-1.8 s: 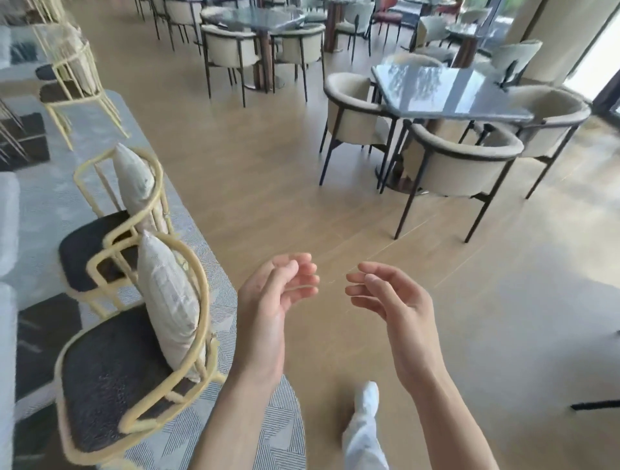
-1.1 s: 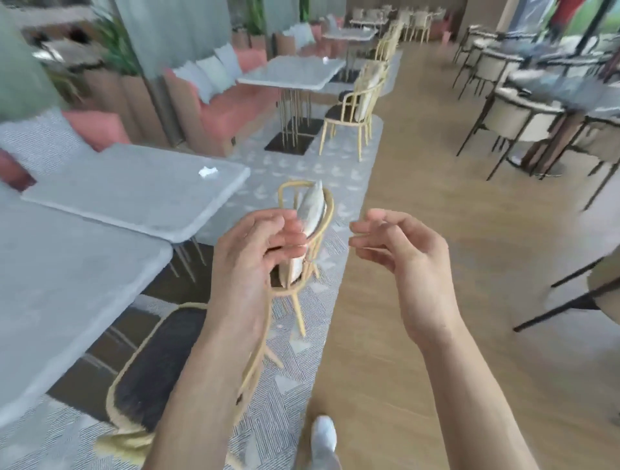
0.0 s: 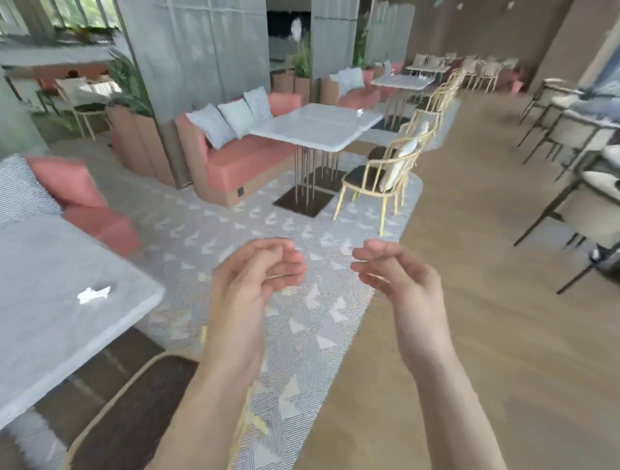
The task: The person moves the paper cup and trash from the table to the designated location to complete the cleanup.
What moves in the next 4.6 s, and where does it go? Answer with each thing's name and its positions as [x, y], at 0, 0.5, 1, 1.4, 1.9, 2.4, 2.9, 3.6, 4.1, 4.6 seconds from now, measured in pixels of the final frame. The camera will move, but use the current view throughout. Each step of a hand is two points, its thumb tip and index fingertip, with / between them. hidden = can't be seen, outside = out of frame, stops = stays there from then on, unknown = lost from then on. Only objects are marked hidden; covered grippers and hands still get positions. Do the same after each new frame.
left hand: [278, 253]/[294, 251] [379, 146]/[388, 146] [404, 101]/[412, 98] [445, 93]/[451, 93] [456, 101]/[460, 101] [470, 85]/[473, 86] [481, 68]/[485, 67] [488, 54]/[491, 53] [491, 53]/[493, 53] [483, 48]/[485, 47]
right hand: [373, 261]/[364, 251] [425, 162]/[417, 162] [433, 118]/[429, 116] [473, 103]/[470, 103] [480, 109]/[478, 109] [485, 92]/[484, 91] [496, 70]/[494, 70] [499, 55]/[497, 54] [500, 55]/[499, 54] [490, 51]/[488, 51]

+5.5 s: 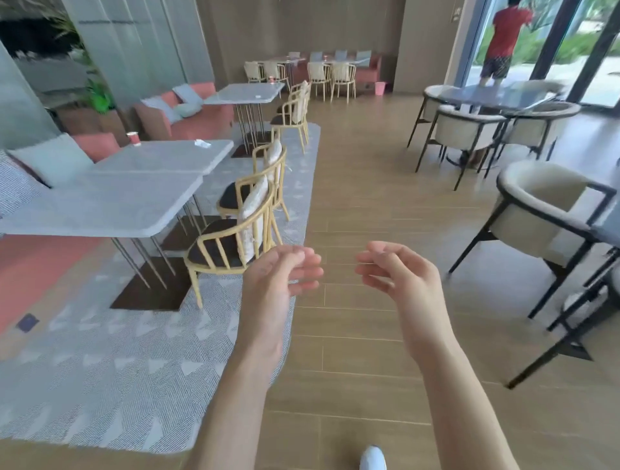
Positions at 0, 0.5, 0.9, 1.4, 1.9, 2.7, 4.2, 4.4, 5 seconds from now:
left hand: [302, 256]/[312, 257] [320, 162]/[328, 162] [328, 133]/[334, 132] [344, 98]/[346, 101] [336, 72]/[336, 73] [280, 71]/[282, 72] [182, 78]/[182, 80] [169, 88]/[169, 88] [134, 118]/[132, 121]
right hand: [376, 256]/[365, 253] [383, 155]/[377, 156] [371, 130]/[367, 129] [371, 102]/[368, 103] [350, 78]/[346, 80] [298, 73]/[295, 77] [188, 82]/[185, 82] [174, 87]/[169, 85] [139, 122]/[128, 122]

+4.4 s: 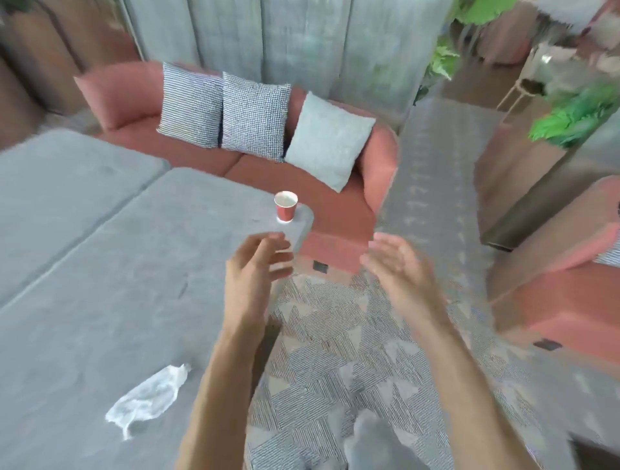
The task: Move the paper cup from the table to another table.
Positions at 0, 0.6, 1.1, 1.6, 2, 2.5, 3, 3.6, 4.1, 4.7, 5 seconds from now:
red paper cup: [286, 206] [286, 206] [278, 200] [211, 226] outside hidden hidden hidden hidden hidden hidden
left hand: [276, 244]/[287, 241] [273, 185]/[274, 186] [269, 188]/[269, 186] [199, 228]/[200, 219] outside unknown
right hand: [358, 257]/[369, 236] [291, 200]/[299, 180] [278, 205]/[276, 186] [210, 236]/[198, 206] outside/[87, 441] unknown

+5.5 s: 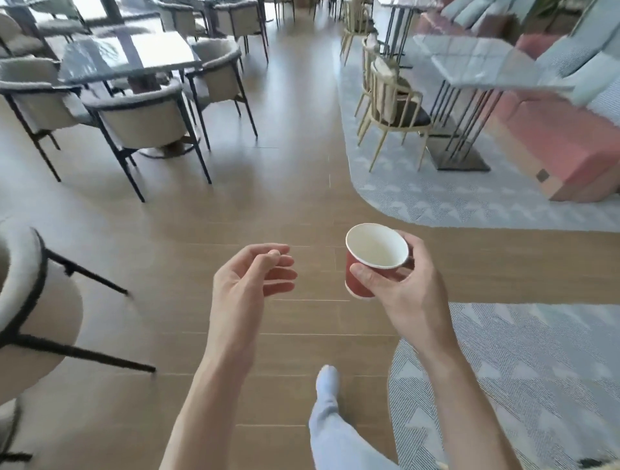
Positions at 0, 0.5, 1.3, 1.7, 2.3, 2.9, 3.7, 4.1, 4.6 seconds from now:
red paper cup: [373, 259] [303, 84] [279, 21] [281, 17] [275, 1] outside outside outside outside
left hand: [273, 259]/[292, 255] [246, 77]/[257, 76] [251, 14]/[257, 16] [256, 14]/[260, 15] outside outside outside outside outside
right hand: [351, 268]/[385, 233] [290, 87]/[308, 72] [272, 25]/[283, 13] [275, 15]/[285, 13] [270, 0]/outside outside outside outside outside

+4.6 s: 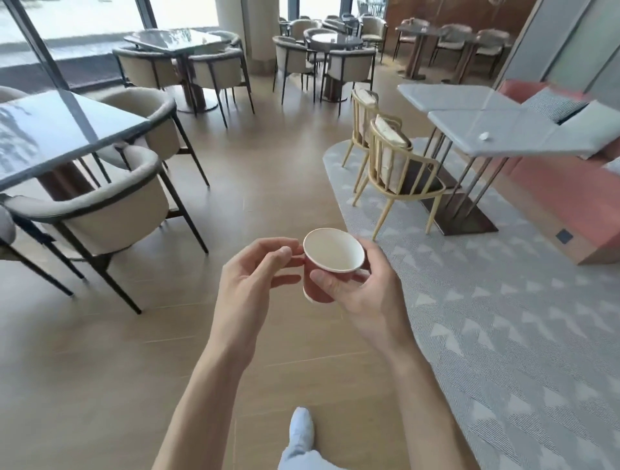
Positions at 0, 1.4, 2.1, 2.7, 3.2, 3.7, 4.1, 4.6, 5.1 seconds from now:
red paper cup: [330, 263] [299, 66] [304, 33] [320, 23] [336, 12] [348, 16] [368, 11] [391, 10] [399, 13]
left hand: [285, 251]/[300, 249] [274, 54]/[280, 57] [290, 34]/[293, 33] [307, 19]/[311, 17] [323, 5]/[326, 6] [342, 13]/[345, 12] [363, 8]/[366, 7] [386, 6]/[389, 7] [395, 12]/[398, 10]
right hand: [310, 273]/[339, 236] [293, 67]/[304, 61] [300, 32]/[307, 30] [316, 25]/[324, 20] [333, 12]/[340, 9] [345, 17]/[351, 14] [364, 13]/[371, 10] [388, 11]/[394, 8] [396, 14]/[402, 12]

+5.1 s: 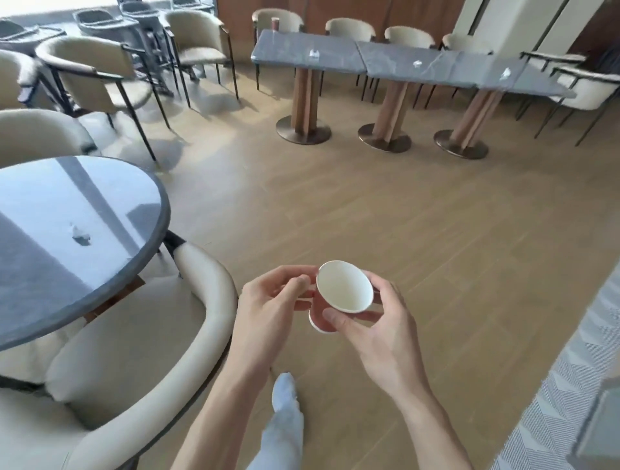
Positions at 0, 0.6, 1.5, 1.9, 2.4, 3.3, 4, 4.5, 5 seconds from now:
red paper cup: [339, 295] [324, 109] [280, 31] [266, 1] outside outside outside [276, 10] [276, 16]
left hand: [300, 280]/[325, 275] [303, 91]/[314, 93] [265, 24]/[273, 17] outside outside outside outside [272, 2]/[273, 5] [275, 12]/[277, 16]
right hand: [321, 313]/[354, 272] [314, 113]/[332, 100] [275, 32]/[282, 26] outside outside outside outside [272, 10]/[281, 10] [272, 17]/[281, 19]

